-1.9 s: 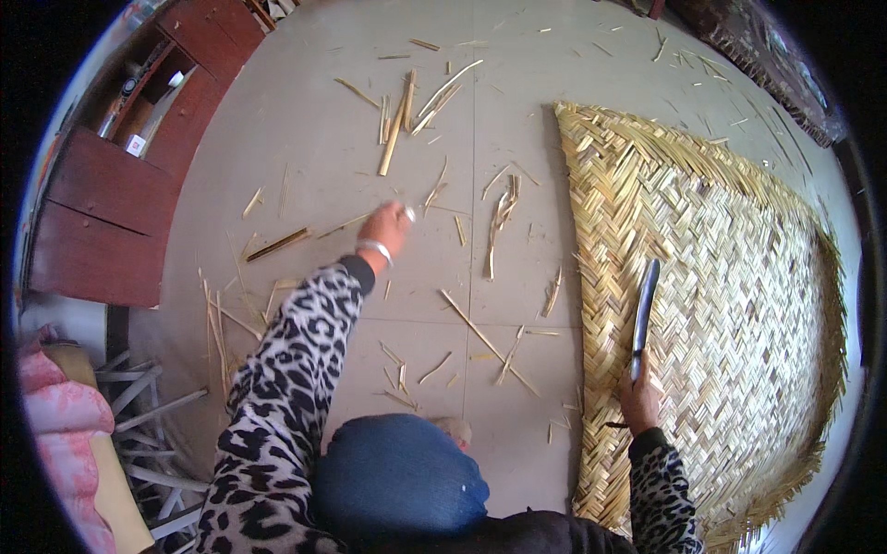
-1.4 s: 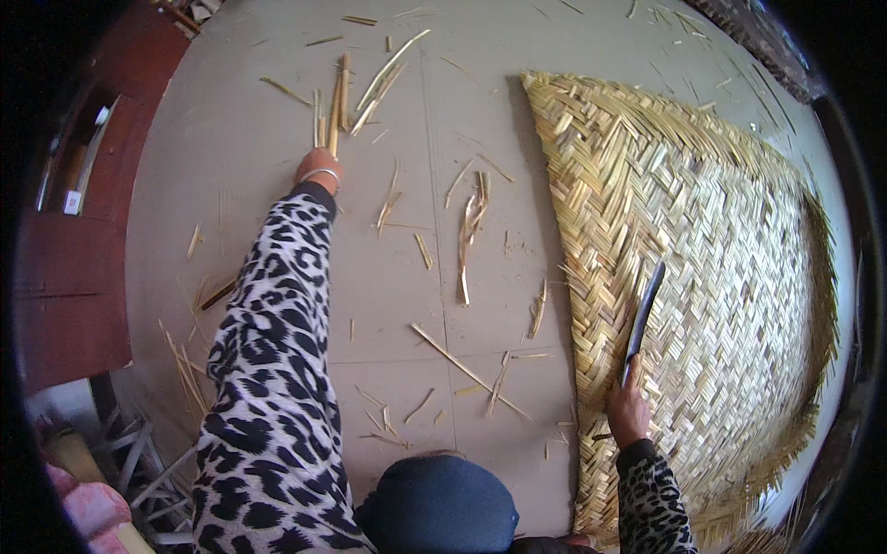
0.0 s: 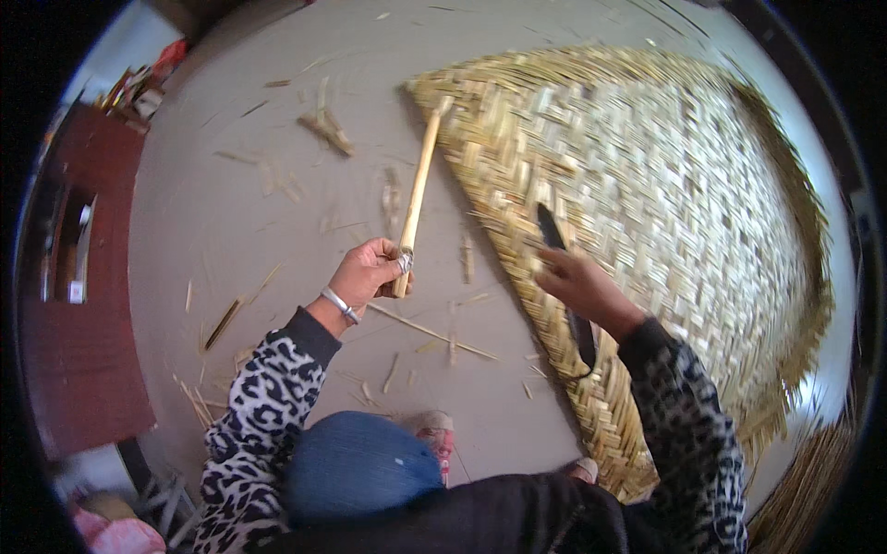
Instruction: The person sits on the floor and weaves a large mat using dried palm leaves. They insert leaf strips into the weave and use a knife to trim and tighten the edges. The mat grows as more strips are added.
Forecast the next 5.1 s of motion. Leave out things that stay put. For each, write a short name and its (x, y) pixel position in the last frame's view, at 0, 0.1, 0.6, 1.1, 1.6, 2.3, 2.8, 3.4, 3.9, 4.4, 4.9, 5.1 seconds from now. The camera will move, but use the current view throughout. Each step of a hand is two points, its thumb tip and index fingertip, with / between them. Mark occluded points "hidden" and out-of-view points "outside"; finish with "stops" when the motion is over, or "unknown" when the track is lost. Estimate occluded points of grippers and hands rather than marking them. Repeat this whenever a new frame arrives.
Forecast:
long pale leaf strip: (419, 194) (499, 190) (682, 212) (722, 205) (576, 207) (535, 171) (506, 170) (530, 187) (497, 153) (502, 173) (499, 183) (499, 183)
wide brownish leaf strip: hidden hidden hidden hidden (336, 135) (344, 143) (331, 146) (347, 153) (388, 157) (441, 166) (506, 180) (504, 178)
narrow orange leaf strip: (326, 133) (326, 133) (330, 132) (334, 132) (338, 132) (347, 140) (346, 146) (360, 157) (345, 150) stops
left hand: (403, 263)/(402, 259) (451, 263)/(449, 256) (616, 245)/(605, 233) (644, 205)/(638, 200) (351, 142)/(347, 150) (339, 176)/(331, 179) (347, 158)/(343, 157) (337, 163)/(332, 158) (444, 155)/(445, 158) (455, 219)/(458, 222) (464, 199)/(465, 193) (460, 195)/(459, 187)
right hand: (535, 280)/(540, 258) (522, 242)/(506, 239) (664, 166)/(647, 159) (684, 198)/(661, 190) (547, 245)/(544, 254) (499, 223)/(501, 234) (482, 211)/(484, 221) (511, 214)/(517, 226) (484, 153)/(489, 174) (467, 193)/(460, 205) (499, 171)/(491, 177) (498, 166)/(490, 172)

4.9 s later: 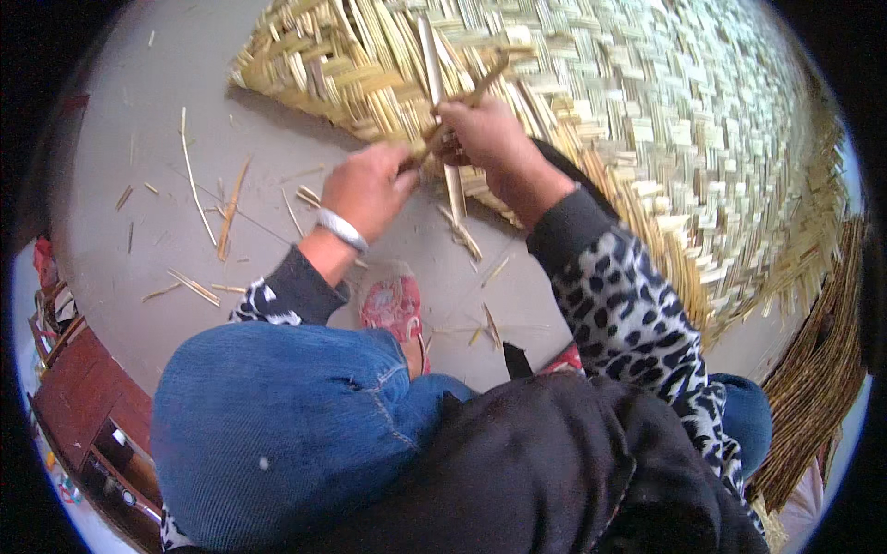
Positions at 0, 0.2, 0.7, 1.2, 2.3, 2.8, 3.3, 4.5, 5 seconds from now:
wide brownish leaf strip: (453, 114) (450, 113) (455, 162) (449, 124) outside outside (325, 25) (442, 34) (415, 27)
left hand: (413, 172)/(409, 161) (405, 168)/(396, 157) (439, 201)/(425, 195) (411, 182)/(414, 197) (325, 64)/(324, 40) (294, 63)/(287, 42) (287, 65)/(290, 45) (328, 76)/(314, 56) (333, 83)/(327, 59)
right hand: (438, 107)/(429, 119) (434, 105)/(425, 116) (451, 160)/(450, 162) (447, 107)/(442, 110) outside outside (311, 36)/(300, 19) (426, 29)/(427, 41) (396, 31)/(406, 41)

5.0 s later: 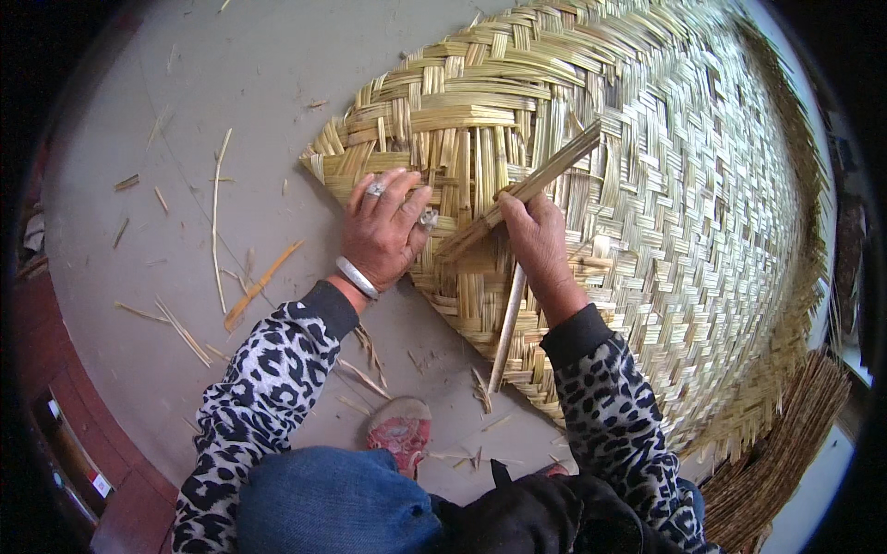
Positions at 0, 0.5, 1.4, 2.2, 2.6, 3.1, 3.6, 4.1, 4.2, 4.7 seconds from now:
wide brownish leaf strip: (521, 194) (517, 193) (506, 177) (517, 162) (520, 159) (528, 124) (502, 150) (520, 139) (516, 151) (527, 154)
left hand: (423, 222)/(426, 192) (407, 219)/(414, 183) (416, 204)/(399, 154) (401, 193)/(401, 164) (401, 194)/(403, 159) (405, 187)/(401, 161) (381, 176)/(379, 156) (380, 167)/(380, 147) (385, 164)/(381, 144) (398, 152)/(386, 138)
right hand: (505, 195)/(504, 198) (504, 193)/(501, 193) (493, 182)/(494, 197) (504, 171)/(490, 165) (513, 165)/(498, 157) (487, 133)/(478, 128) (444, 145)/(443, 132) (464, 135)/(461, 124) stops

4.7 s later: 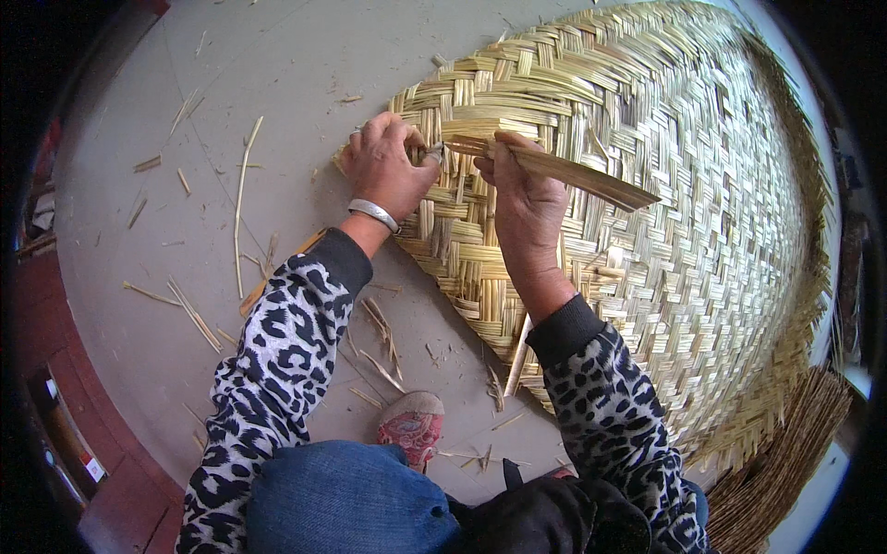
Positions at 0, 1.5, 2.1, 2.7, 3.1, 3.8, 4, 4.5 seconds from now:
wide brownish leaf strip: (552, 166) (549, 164) (530, 183) (525, 152) (416, 194) (527, 147) (531, 143) (517, 151)
left hand: (426, 158)/(415, 144) (426, 157)/(419, 135) (422, 164)/(426, 143) (413, 161)/(413, 130) (410, 158)/(405, 137) (405, 159)/(408, 138) (406, 158)/(409, 138) (413, 162)/(421, 135)
right hand: (495, 151)/(494, 140) (487, 147)/(483, 137) (464, 157)/(461, 143) (466, 148)/(465, 142) (439, 172)/(436, 151) (478, 136)/(472, 137) (503, 134)/(492, 136) (485, 138)/(476, 139)

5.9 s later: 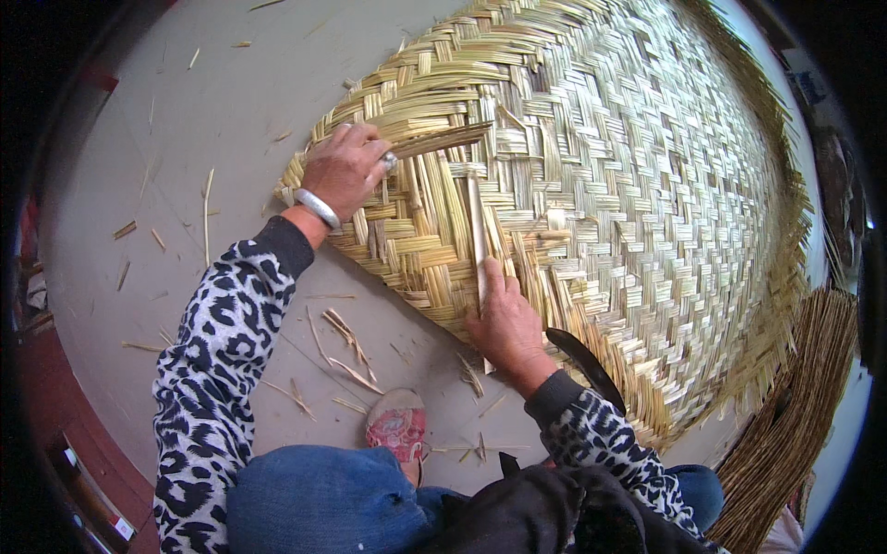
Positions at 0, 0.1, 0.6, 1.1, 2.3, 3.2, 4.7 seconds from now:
dark long-bladed knife: (590, 367) (590, 367) (590, 367) (585, 355) (578, 170) (565, 155) (555, 146)
wide brownish leaf strip: (409, 147) (412, 145) (424, 144) (426, 153) (425, 148) (415, 157) (423, 150)
left hand: (383, 165)/(387, 146) (407, 155)/(410, 137) (431, 147)/(422, 141) (431, 154)/(421, 150) (433, 149)/(414, 156) (435, 170)/(412, 156) (433, 162)/(417, 151)
right hand: (474, 309)/(489, 266) (477, 310)/(489, 274) (515, 329)/(527, 302) (598, 377)/(603, 360) (582, 182)/(581, 158) (550, 163)/(561, 144) (541, 157)/(551, 133)

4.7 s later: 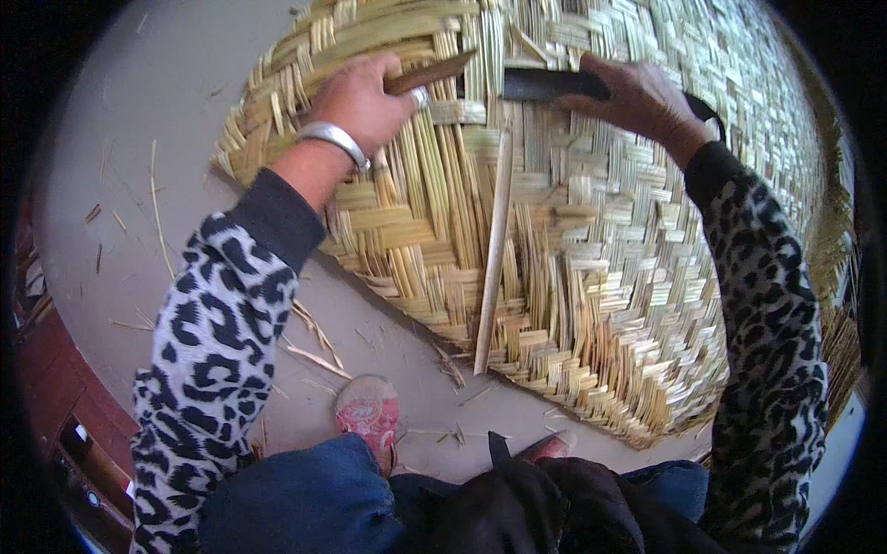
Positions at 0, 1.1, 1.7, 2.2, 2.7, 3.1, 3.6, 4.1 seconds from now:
dark long-bladed knife: (589, 87) (583, 88) (581, 85) (585, 90) (584, 90) (581, 88) (565, 83) (565, 87)
left hand: (414, 98)/(395, 84) (410, 92)/(389, 81) (415, 95)/(390, 82) (413, 97)/(393, 79) (414, 99)/(393, 84) (411, 99)/(390, 86) (402, 99)/(382, 82) (392, 113)/(382, 100)
right hand: (570, 100)/(585, 70) (561, 101)/(578, 74) (566, 101)/(577, 71) (579, 109)/(593, 86) (570, 107)/(588, 86) (564, 106)/(581, 83) (523, 100)/(540, 68) (520, 101)/(541, 70)

